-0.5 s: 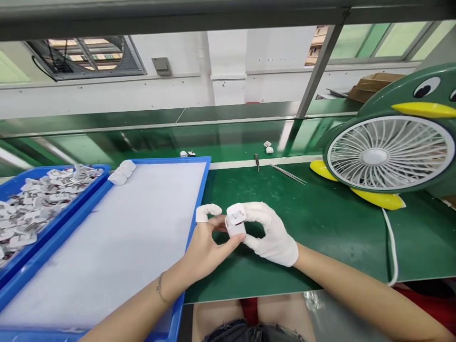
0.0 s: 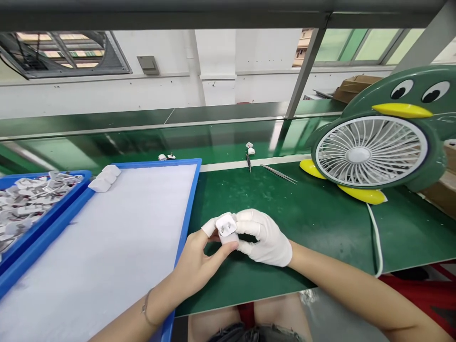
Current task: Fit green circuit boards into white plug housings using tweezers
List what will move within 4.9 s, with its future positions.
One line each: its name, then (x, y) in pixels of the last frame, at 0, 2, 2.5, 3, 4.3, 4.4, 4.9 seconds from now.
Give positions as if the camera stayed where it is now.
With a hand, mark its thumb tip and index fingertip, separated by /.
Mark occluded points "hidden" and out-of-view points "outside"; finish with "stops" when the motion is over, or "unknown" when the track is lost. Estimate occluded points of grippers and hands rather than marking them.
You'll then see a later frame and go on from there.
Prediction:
white plug housing: (228, 235) hidden hidden (219, 223) (218, 225) stops
circuit board with wired plug cap: (226, 224) hidden (219, 213) (231, 209) (244, 215) (243, 222) (237, 224)
right hand: (232, 241)/(223, 232) (255, 171)/(251, 166) (218, 232)/(209, 215) (229, 197)/(222, 196) (245, 222)/(245, 203) (242, 227)/(240, 211) (242, 225)/(233, 215)

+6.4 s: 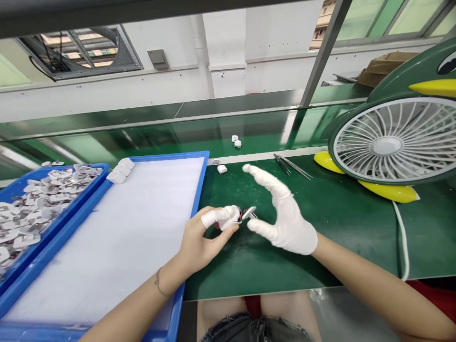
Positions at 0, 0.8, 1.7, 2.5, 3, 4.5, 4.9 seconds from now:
white plug housing: (229, 219) (236, 242) (227, 223) (228, 228) (230, 230) (230, 225) (225, 222)
circuit board with wired plug cap: (244, 215) (235, 226) (234, 228) (236, 242) (239, 240) (238, 233) (233, 231)
black tweezers: (282, 164) (282, 164) (282, 164) (282, 164) (282, 164) (288, 192) (275, 224)
left hand: (233, 226)/(231, 215) (237, 248)/(234, 234) (230, 231)/(223, 200) (230, 235)/(233, 218) (232, 239)/(235, 217) (236, 234)/(220, 194) (231, 231)/(216, 194)
right hand: (246, 223)/(250, 183) (239, 249)/(236, 235) (265, 241)/(271, 196) (243, 246)/(240, 247) (266, 219)/(255, 199) (279, 194)/(282, 190) (266, 229)/(259, 226)

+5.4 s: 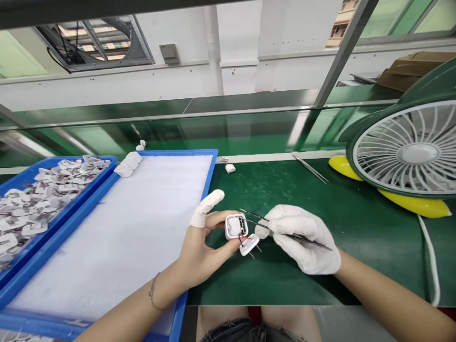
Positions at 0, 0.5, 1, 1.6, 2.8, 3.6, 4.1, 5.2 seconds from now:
white plug housing: (236, 226) (239, 230) (236, 226) (241, 231) (235, 227) (234, 229) (226, 222) (201, 198)
circuit board with wired plug cap: (244, 237) (248, 240) (246, 237) (250, 242) (246, 236) (242, 242) (237, 235) (191, 182)
black tweezers: (289, 232) (292, 239) (298, 236) (292, 241) (297, 227) (290, 217) (287, 217) (277, 206)
left hand: (239, 237)/(227, 197) (239, 242)/(231, 206) (237, 236)/(229, 201) (241, 242)/(230, 198) (236, 238)/(240, 218) (229, 232)/(239, 216) (230, 232)/(237, 222) (195, 188)/(206, 191)
right hand: (278, 237)/(270, 235) (279, 244)/(271, 242) (284, 240)/(279, 240) (280, 246)/(273, 247) (285, 233)/(284, 228) (278, 221)/(279, 215) (277, 222)/(277, 218) (270, 210)/(269, 202)

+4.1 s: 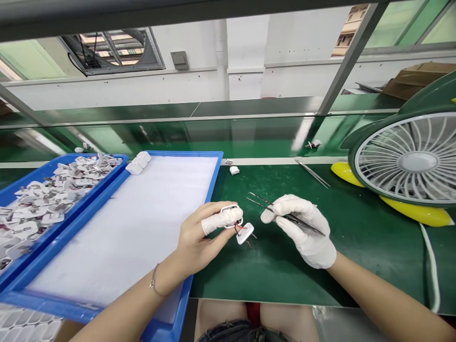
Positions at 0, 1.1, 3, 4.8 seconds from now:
white plug housing: (231, 217) (207, 196) (7, 161) hidden
circuit board with wired plug cap: (241, 229) (199, 181) (16, 157) hidden
black tweezers: (287, 215) (278, 206) hidden (253, 197)
circuit board with wired plug cap: (313, 144) (313, 144) (313, 144) (279, 145)
left hand: (234, 228)/(241, 216) (202, 186)/(211, 189) (2, 146)/(9, 149) (128, 179)/(127, 180)
right hand: (278, 220)/(278, 215) (271, 210)/(271, 202) unknown

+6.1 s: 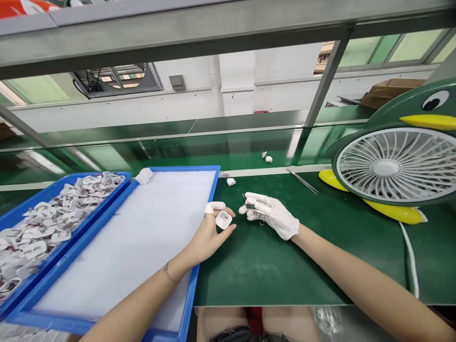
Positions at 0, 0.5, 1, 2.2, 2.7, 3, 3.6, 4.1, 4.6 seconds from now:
white plug housing: (224, 219) (233, 225) (233, 229) (238, 213) (237, 218) (241, 219) (244, 222) (245, 220) (229, 218)
circuit board with wired plug cap: (252, 205) (250, 221) (247, 229) (250, 216) (247, 214) (248, 213) (251, 215) (253, 221) (256, 209)
left hand: (234, 224)/(228, 212) (241, 232)/(235, 218) (238, 233)/(237, 222) (237, 225)/(241, 211) (240, 224)/(232, 209) (242, 224)/(235, 207) (245, 226)/(238, 210) (240, 231)/(248, 216) (239, 224)/(233, 203)
right hand: (252, 202)/(245, 195) (247, 228)/(245, 210) (247, 230)/(239, 213) (250, 236)/(252, 195) (241, 231)/(250, 204) (239, 233)/(250, 200) (249, 231)/(251, 202) (250, 227)/(240, 210) (256, 215)/(253, 200)

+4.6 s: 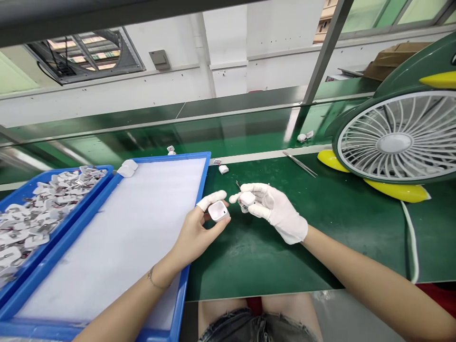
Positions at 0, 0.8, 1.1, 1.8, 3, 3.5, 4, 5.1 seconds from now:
white plug housing: (218, 211) (225, 220) (226, 222) (235, 221) (235, 227) (234, 237) (234, 245) (190, 197)
circuit board with wired plug cap: (247, 199) (242, 217) (242, 219) (247, 215) (241, 215) (242, 244) (245, 257) (178, 185)
left hand: (229, 217)/(222, 194) (228, 225)/(230, 206) (231, 226)/(231, 207) (236, 228)/(234, 206) (238, 234)/(230, 224) (241, 254)/(225, 222) (242, 261)/(245, 239) (181, 191)/(186, 190)
right hand: (247, 207)/(244, 190) (242, 221)/(239, 196) (242, 220)/(236, 196) (244, 223)/(237, 194) (236, 239)/(240, 216) (241, 238)/(233, 244) (247, 239)/(232, 244) (251, 223)/(238, 211)

